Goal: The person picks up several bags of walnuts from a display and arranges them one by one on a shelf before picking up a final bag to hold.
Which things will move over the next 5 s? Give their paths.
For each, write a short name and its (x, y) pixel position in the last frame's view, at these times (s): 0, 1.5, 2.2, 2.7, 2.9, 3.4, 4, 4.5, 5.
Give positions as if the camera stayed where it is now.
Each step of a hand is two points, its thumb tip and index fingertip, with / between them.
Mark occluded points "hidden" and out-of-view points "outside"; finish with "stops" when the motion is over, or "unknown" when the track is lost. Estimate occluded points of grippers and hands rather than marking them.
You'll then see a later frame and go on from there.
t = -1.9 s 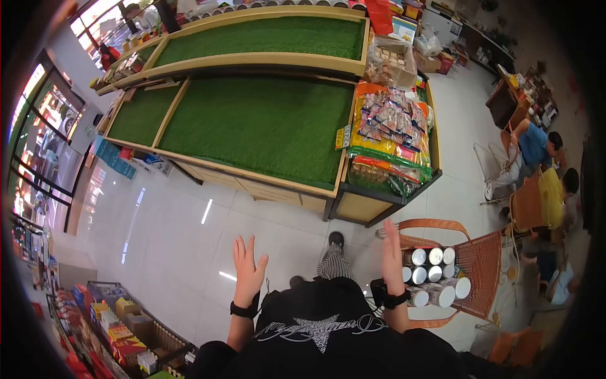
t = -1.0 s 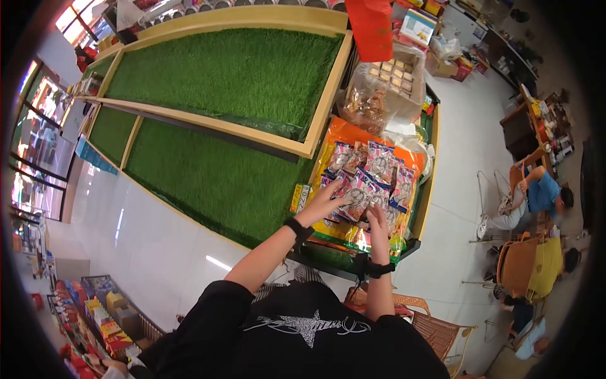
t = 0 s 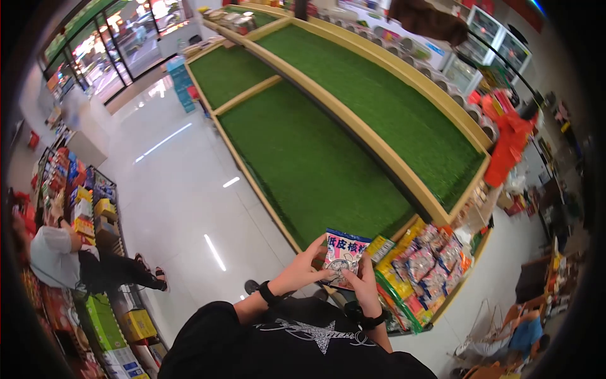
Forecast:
pink and blue walnut bag: (345, 259) (195, 149) (167, 118) (155, 111) (156, 100) (160, 81) (152, 67) (162, 57) (179, 48)
left hand: (332, 273)/(327, 235) (176, 143)/(170, 135) (151, 115)/(154, 117) (146, 108)/(149, 110) (150, 95)/(151, 99) (155, 76)/(157, 77) (145, 68)/(147, 67) (156, 57)/(159, 56) (172, 47)/(175, 47)
right hand: (343, 271)/(354, 250) (188, 137)/(193, 134) (160, 110)/(163, 109) (149, 101)/(150, 104) (153, 92)/(155, 94) (158, 75)/(161, 77) (149, 63)/(150, 64) (158, 55)/(162, 55) (176, 47)/(180, 46)

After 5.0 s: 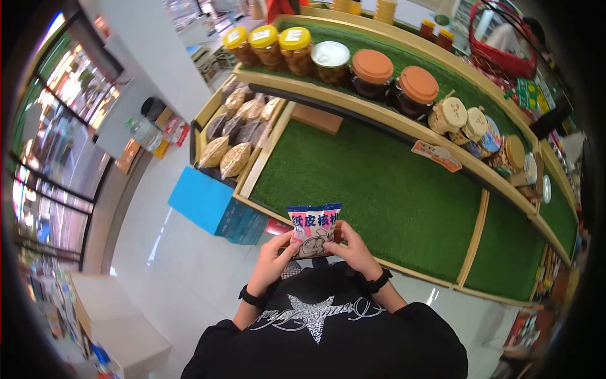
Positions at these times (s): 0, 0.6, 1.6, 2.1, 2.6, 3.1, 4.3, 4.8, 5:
pink and blue walnut bag: (313, 230) (290, 197) (307, 154) (307, 154) (307, 154) (307, 154) hidden hidden hidden
left hand: (298, 247)/(300, 236) (278, 204)/(282, 193) (277, 170)/(278, 160) (274, 203)/(281, 198) (336, 246)/(344, 239) (407, 340)/(418, 334) (484, 320)/(488, 317) (502, 335)/(506, 332) (504, 343)/(508, 339)
right hand: (326, 243)/(327, 228) (296, 212)/(303, 205) (317, 189)/(323, 186) (339, 269)/(340, 266) (375, 327)/(378, 323) outside (450, 368)/(450, 367) outside unknown

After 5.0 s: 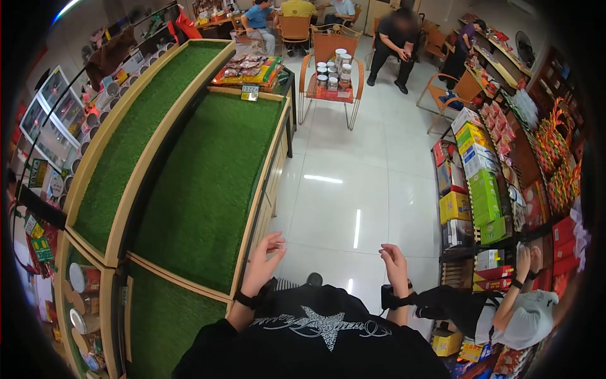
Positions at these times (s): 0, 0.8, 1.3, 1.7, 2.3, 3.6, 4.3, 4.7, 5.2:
pink and blue walnut bag: hidden (248, 65) (248, 65) (248, 65) (248, 65) (247, 65) (260, 78) (294, 83) (342, 101)
left hand: (283, 251)/(280, 234) (250, 152)/(244, 142) (256, 129)/(253, 125) (288, 89)/(283, 84) (288, 78)/(280, 77) (252, 63)/(250, 67) (269, 64)/(269, 65) (306, 78)/(311, 78) (353, 102)/(352, 109)

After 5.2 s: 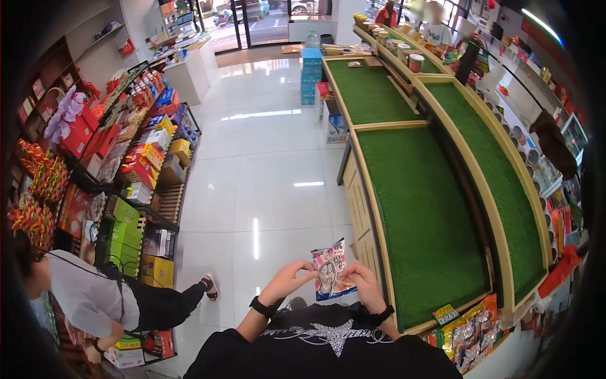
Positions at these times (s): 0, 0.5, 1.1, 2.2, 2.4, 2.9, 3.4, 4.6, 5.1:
pink and blue walnut bag: (331, 271) (309, 216) (340, 156) (288, 100) (290, 89) (313, 63) (327, 61) (322, 42) (334, 39)
left hand: (315, 274)/(313, 272) (303, 216)/(304, 213) (337, 159)/(335, 152) (286, 103)/(287, 104) (287, 92)/(288, 91) (310, 65)/(309, 64) (324, 62)/(323, 63) (305, 32)/(305, 33) (321, 8)/(324, 8)
right hand: (349, 273)/(343, 275) (322, 223)/(318, 213) (343, 164)/(342, 170) (292, 97)/(293, 102) (290, 88)/(290, 91) (313, 62)/(312, 65) (326, 62)/(326, 64) (321, 42)/(322, 44) (333, 40)/(334, 41)

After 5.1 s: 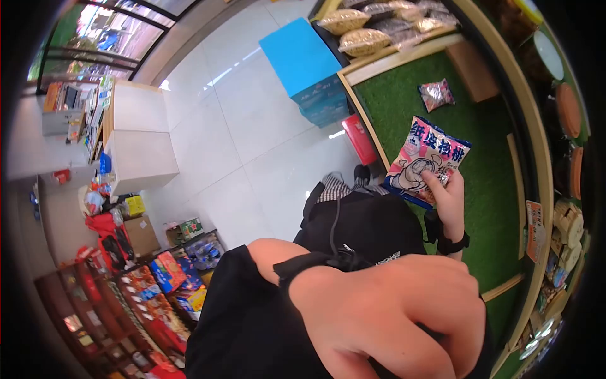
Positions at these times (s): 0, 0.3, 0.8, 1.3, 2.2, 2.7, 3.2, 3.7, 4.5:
pink and blue walnut bag: (425, 163) (431, 148) (428, 133) (424, 112) (414, 109) (414, 109) (414, 109) hidden hidden
left hand: outside (510, 138)/(519, 145) (445, 51)/(454, 53) (412, 48)/(420, 55) (382, 187)/(390, 180) (345, 359)/(348, 363) outside outside outside
right hand: (424, 173)/(424, 162) (429, 156)/(429, 155) (426, 138)/(425, 142) (424, 113)/(423, 119) (424, 246)/(433, 253) (347, 352)/(351, 352) (316, 363)/(319, 363) outside outside

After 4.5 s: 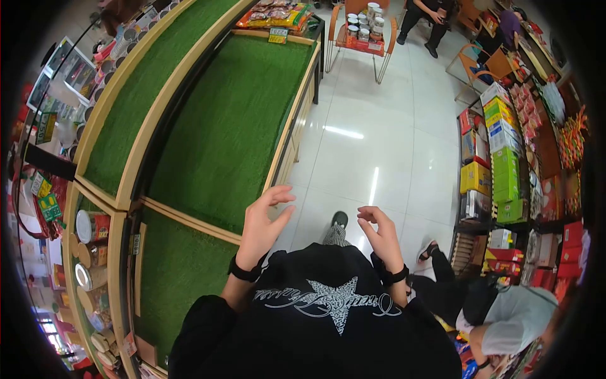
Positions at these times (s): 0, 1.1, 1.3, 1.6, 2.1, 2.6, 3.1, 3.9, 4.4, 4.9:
left hand: (291, 209)/(289, 191) (336, 80)/(335, 74) (329, 55)/(325, 49) (315, 45)/(317, 41) (328, 30)/(328, 25) (350, 14)/(345, 7) (336, 13)/(328, 5) (297, 45)/(290, 46) (329, 83)/(329, 85) (318, 80)/(320, 83)
right hand: (361, 222)/(363, 212) (402, 111)/(402, 108) (389, 85)/(390, 82) (372, 65)/(373, 64) (375, 39)/(374, 38) unknown

